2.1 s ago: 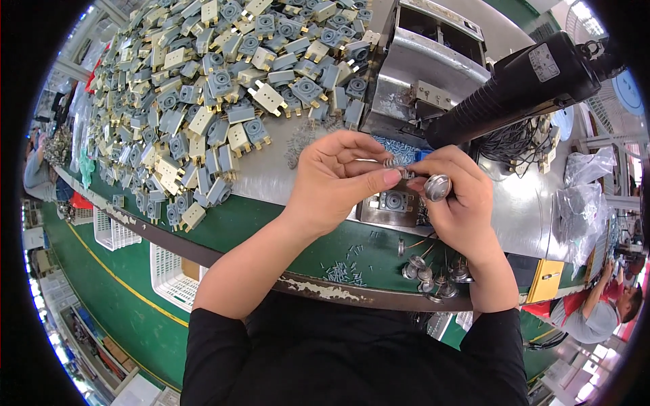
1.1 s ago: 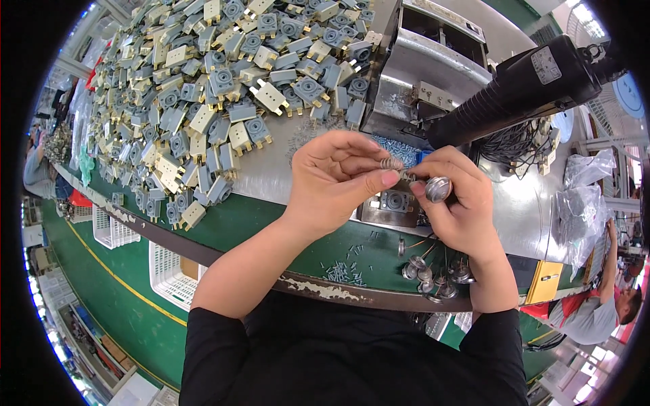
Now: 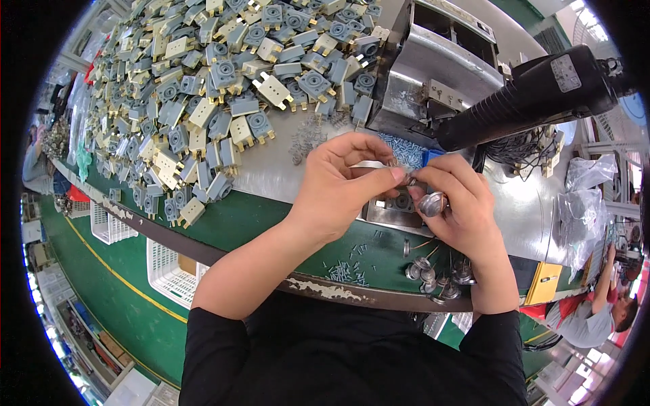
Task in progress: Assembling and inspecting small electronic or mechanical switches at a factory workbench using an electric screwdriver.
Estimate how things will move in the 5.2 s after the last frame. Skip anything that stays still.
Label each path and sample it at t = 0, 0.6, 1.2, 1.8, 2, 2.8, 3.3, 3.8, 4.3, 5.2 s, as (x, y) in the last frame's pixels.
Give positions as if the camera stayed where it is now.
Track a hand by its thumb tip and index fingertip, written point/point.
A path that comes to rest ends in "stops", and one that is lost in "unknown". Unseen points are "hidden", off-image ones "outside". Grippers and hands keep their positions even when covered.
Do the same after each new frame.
round silver metal capsule with black lead: (433, 204) (431, 203) (436, 207) (442, 204) (443, 202) (437, 203) (448, 201) (438, 197) (412, 187) (527, 191)
small tangle of metal coil springs: (402, 174) (403, 173) (401, 183) (405, 186) (406, 182) (404, 179) (409, 179) (411, 179) (338, 124) hidden
left hand: (394, 172)/(390, 148) (393, 182)/(385, 153) (385, 193)/(379, 174) (393, 199)/(390, 165) (393, 192)/(389, 162) (393, 175)/(382, 137) (397, 179)/(402, 189) (398, 189)/(401, 178) (339, 127)/(335, 111) (399, 205)/(398, 191)
right hand: (418, 196)/(419, 174) (420, 202)/(417, 174) (423, 209)/(416, 183) (417, 197)/(417, 170) (416, 193)/(415, 174) (410, 191)/(410, 170) (423, 186)/(420, 172) (430, 182)/(425, 169) (411, 179)/(407, 165) (531, 203)/(507, 183)

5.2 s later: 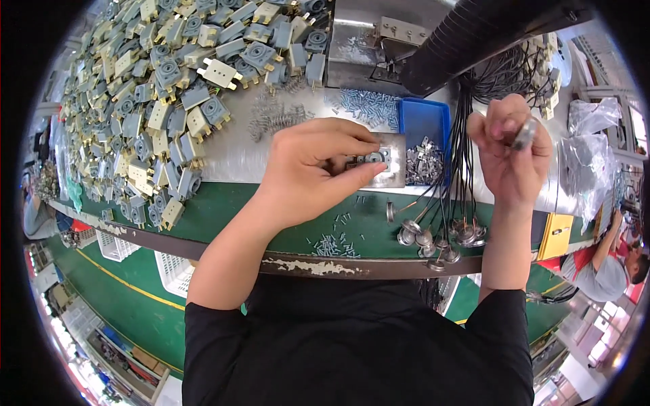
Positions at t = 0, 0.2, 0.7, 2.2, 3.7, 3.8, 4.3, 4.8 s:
round silver metal capsule with black lead: (524, 135) (491, 135) (441, 142) (381, 164) (381, 161) (379, 161) (381, 163) (379, 169)
black electric screwdriver: (479, 28) (479, 28) (479, 28) (479, 28) (479, 28) (479, 28) (479, 28) (531, 8)
left hand: (373, 167)/(371, 151) (376, 170)/(376, 151) (375, 171)/(373, 152) (377, 178)/(381, 150) (382, 177)/(384, 148) (382, 177)/(384, 146) (384, 177)/(393, 152) (381, 180)/(387, 156)
right hand: (531, 150)/(498, 127) (503, 147)/(471, 125) (457, 155)/(443, 138) (410, 166)/(401, 155) (406, 157)/(404, 143) (404, 156)/(402, 143) (509, 141)/(530, 89) unknown

